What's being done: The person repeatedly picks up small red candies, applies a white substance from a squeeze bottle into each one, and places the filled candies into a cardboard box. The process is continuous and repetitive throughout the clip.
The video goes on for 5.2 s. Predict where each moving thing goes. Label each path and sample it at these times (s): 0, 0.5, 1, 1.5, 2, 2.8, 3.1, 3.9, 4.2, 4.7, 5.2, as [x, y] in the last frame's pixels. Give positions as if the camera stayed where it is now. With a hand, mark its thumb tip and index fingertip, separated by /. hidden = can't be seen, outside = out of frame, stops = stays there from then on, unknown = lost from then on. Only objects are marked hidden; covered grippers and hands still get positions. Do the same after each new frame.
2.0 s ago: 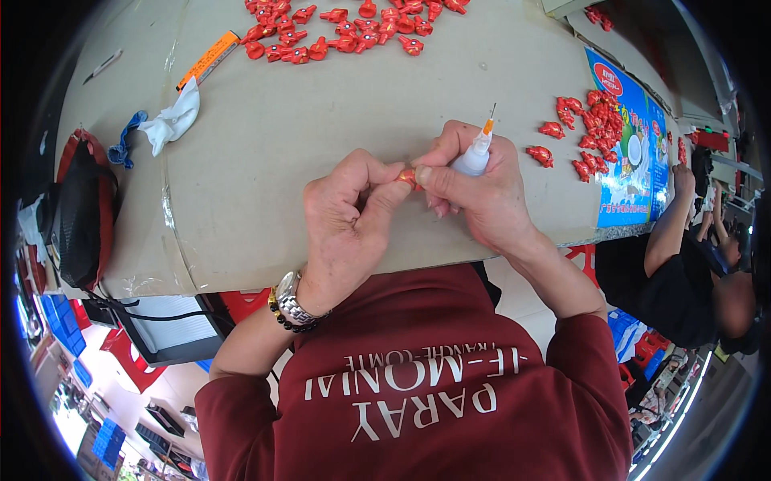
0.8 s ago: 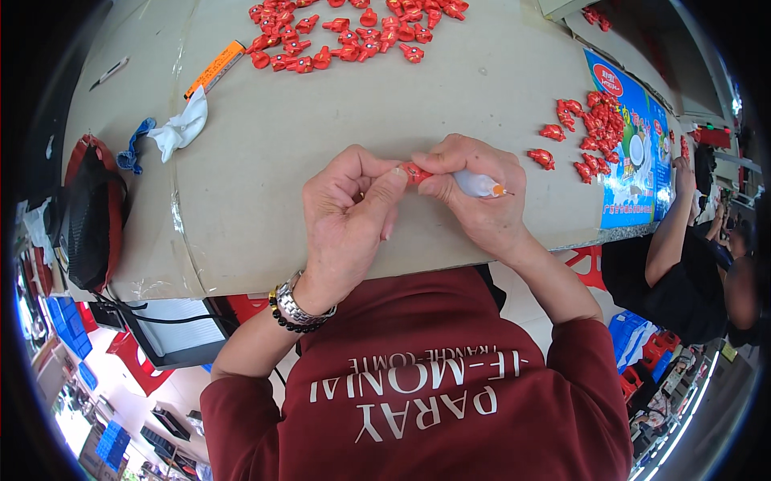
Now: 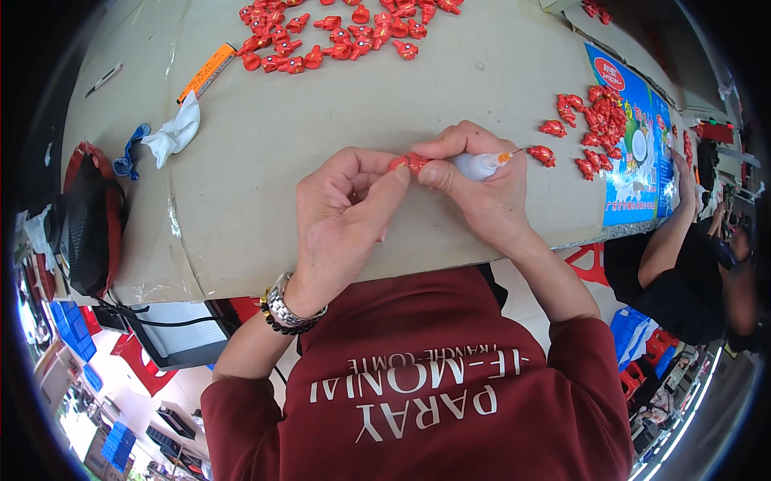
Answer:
white squeeze bottle with orange tip: [479, 166] [479, 167] [477, 170] [477, 168] [475, 153] [467, 157] [466, 156] [472, 171] [473, 180] [445, 180] [473, 159]
assembled red candy-like figure: [408, 164] [407, 166] [406, 166] [406, 167] [402, 170] [402, 165] [401, 165] [409, 171] [411, 175] [396, 177] [406, 156]

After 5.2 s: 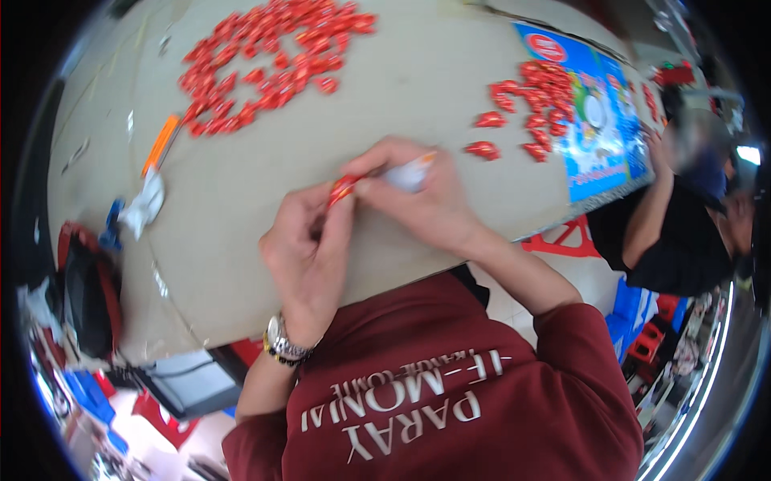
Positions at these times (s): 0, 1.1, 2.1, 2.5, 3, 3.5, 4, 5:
white squeeze bottle with orange tip: [407, 174] [476, 151] [488, 152] [503, 167] [563, 171] [573, 161] [565, 93] [315, 183]
assembled red candy-like figure: [343, 188] [409, 155] [467, 140] [478, 135] [503, 143] [525, 151] hidden hidden
left hand: [339, 200]/[334, 193] [319, 192]/[305, 167] [320, 76]/[318, 64] [323, 73]/[324, 60] [341, 114]/[349, 69] [377, 167]/[403, 110] [435, 161]/[441, 112] [339, 189]/[309, 172]
right hand: [364, 187]/[352, 175] [426, 157]/[418, 152] [472, 153]/[471, 137] [469, 172]/[464, 149] [521, 159]/[521, 143] [542, 147]/[541, 130] [531, 89]/[516, 64] outside

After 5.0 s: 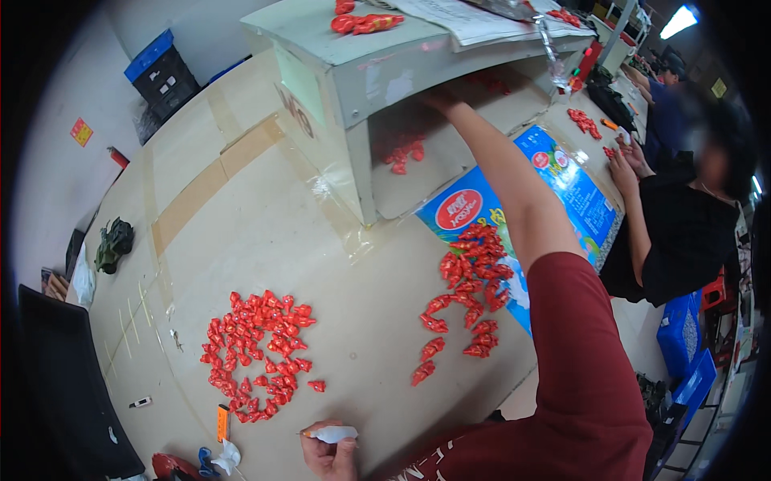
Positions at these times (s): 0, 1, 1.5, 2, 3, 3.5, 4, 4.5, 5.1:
white squeeze bottle with orange tip: [334, 434] [344, 431] [307, 422] [300, 462] [350, 432] [406, 373] [401, 391] [402, 442] [390, 451]
pointed red candy-like piece: [317, 386] [317, 386] [317, 386] [317, 386] [317, 386] [316, 387] [315, 409] [336, 454] [341, 455]
left hand: [349, 436]/[328, 425] [357, 435]/[335, 425] [324, 426]/[311, 417] [317, 463]/[301, 454] [367, 440]/[341, 432] [312, 394]/[307, 384] [327, 415]/[310, 410] [330, 463]/[343, 444] [321, 456]/[346, 453]
right hand: [413, 83]/[417, 70] [432, 76]/[433, 68] [348, 390]/[350, 385] [399, 280]/[406, 277] [365, 424]/[339, 411] [398, 387]/[379, 343] [403, 404]/[397, 366] [417, 452]/[407, 422] [396, 457]/[391, 438]

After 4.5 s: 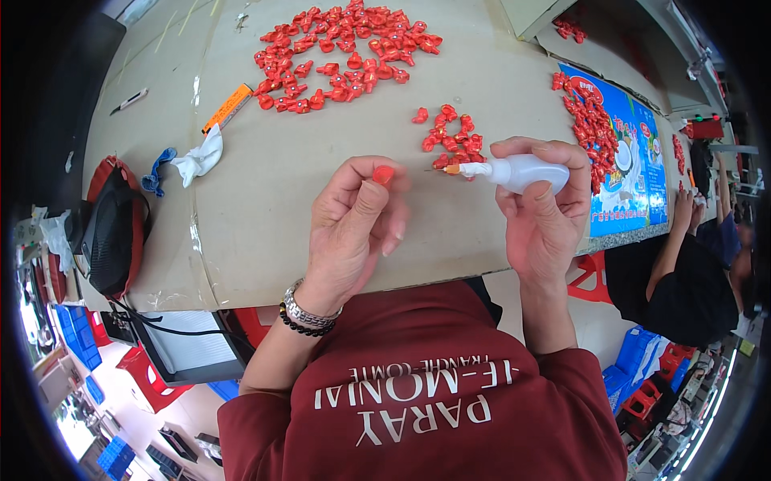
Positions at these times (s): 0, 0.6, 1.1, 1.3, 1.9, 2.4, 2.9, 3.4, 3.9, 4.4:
white squeeze bottle with orange tip: [520, 173] [494, 182] [469, 195] [466, 197] [465, 197] [465, 198] [460, 199] [469, 193] [475, 194] [482, 194]
pointed red candy-like piece: [382, 176] [377, 189] [384, 197] [385, 196] [386, 198] [387, 199] [390, 199] [388, 200] [388, 196] [384, 189]
left hand: [374, 176]/[397, 171] [353, 173]/[386, 189] [357, 176]/[385, 202] [359, 177]/[388, 202] [361, 177]/[389, 207] [360, 181]/[394, 200] [364, 179]/[391, 212] [362, 180]/[395, 200] [366, 183]/[393, 193] [361, 178]/[387, 181]
right hand: [544, 188]/[542, 152] [498, 192]/[512, 160] [459, 210]/[478, 178] [457, 213]/[473, 181] [456, 214]/[474, 186] [454, 215]/[474, 188] [452, 216]/[471, 192] [461, 210]/[480, 186] [465, 211]/[487, 187] [473, 209]/[500, 186]

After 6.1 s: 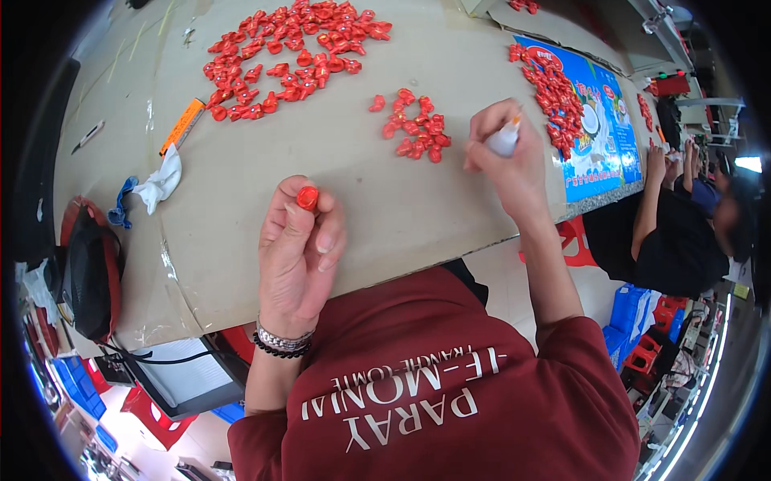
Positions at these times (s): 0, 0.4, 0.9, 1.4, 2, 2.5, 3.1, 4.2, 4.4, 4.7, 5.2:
white squeeze bottle with orange tip: [504, 138] [474, 171] [476, 174] [476, 172] [454, 179] [454, 184] [453, 195] [449, 200] [447, 210] [443, 214] [456, 210]
pointed red candy-like piece: [308, 197] [337, 202] [360, 196] [375, 195] [379, 202] [388, 216] [391, 223] [377, 193] [379, 201] [380, 205] [390, 194]
rounded red candy-like piece: [435, 155] [441, 163] [448, 164] [422, 179] [400, 193] [399, 206] [399, 213] [390, 192] [389, 201] [389, 205] [401, 194]
left hand: [296, 204]/[309, 185] [321, 207]/[336, 192] [350, 201]/[357, 185] [368, 203]/[368, 185] [382, 212]/[372, 194] [383, 224]/[377, 209] [387, 232]/[383, 217] [364, 192]/[378, 196] [368, 200]/[380, 200] [370, 204]/[381, 206] [388, 203]/[391, 190]
right hand: [472, 144]/[477, 126] [454, 168]/[442, 152] [459, 165]/[453, 151] [422, 192]/[422, 164] [396, 213]/[408, 186] [397, 230]/[406, 198] [394, 236]/[408, 209] [391, 204]/[400, 184] [389, 216]/[401, 196] [392, 217]/[400, 202] [407, 201]/[419, 189]

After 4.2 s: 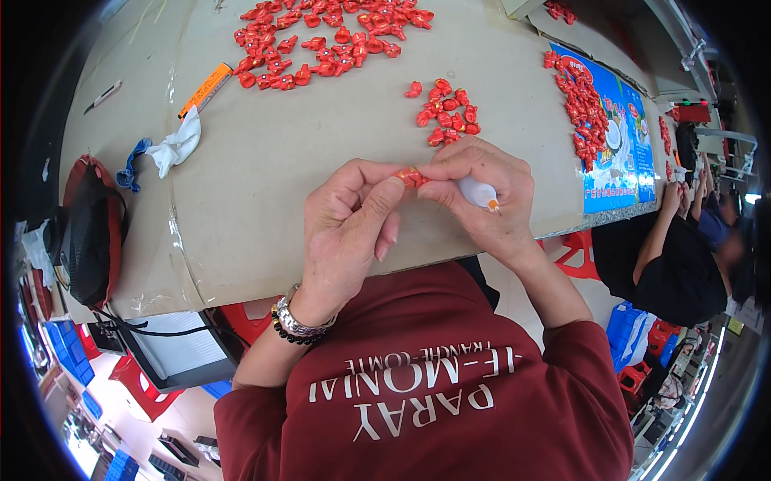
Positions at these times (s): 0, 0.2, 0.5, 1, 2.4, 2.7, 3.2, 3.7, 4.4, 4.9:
white squeeze bottle with orange tip: [478, 194] [474, 204] [469, 208] [482, 205] [604, 137] [490, 141] [504, 136] [616, 152] [614, 89] [582, 60]
pointed red candy-like piece: [392, 49] [392, 49] [392, 49] [392, 49] [401, 128] [379, 156] [357, 167] [357, 185] [361, 189] [365, 191]
pile of assembled red figures: [582, 106] [582, 106] [582, 106] [582, 106] [582, 106] [582, 106] [582, 106] [575, 111] [558, 86] [543, 86]
left hand: [393, 175]/[406, 182] [395, 185]/[407, 186] [396, 189]/[407, 193] [416, 190]/[419, 177] [399, 131]/[390, 110] [371, 160]/[382, 148] [341, 164]/[374, 165] [339, 177]/[367, 186] [343, 185]/[366, 191] [351, 186]/[372, 192]
right hand: [418, 191]/[431, 172] [415, 204]/[430, 184] [416, 205]/[428, 190] [434, 190]/[448, 180] [586, 136]/[606, 116] [490, 156]/[494, 122] [499, 156]/[522, 122] [603, 137]/[611, 138] [600, 79]/[609, 82] [566, 55]/[566, 48]

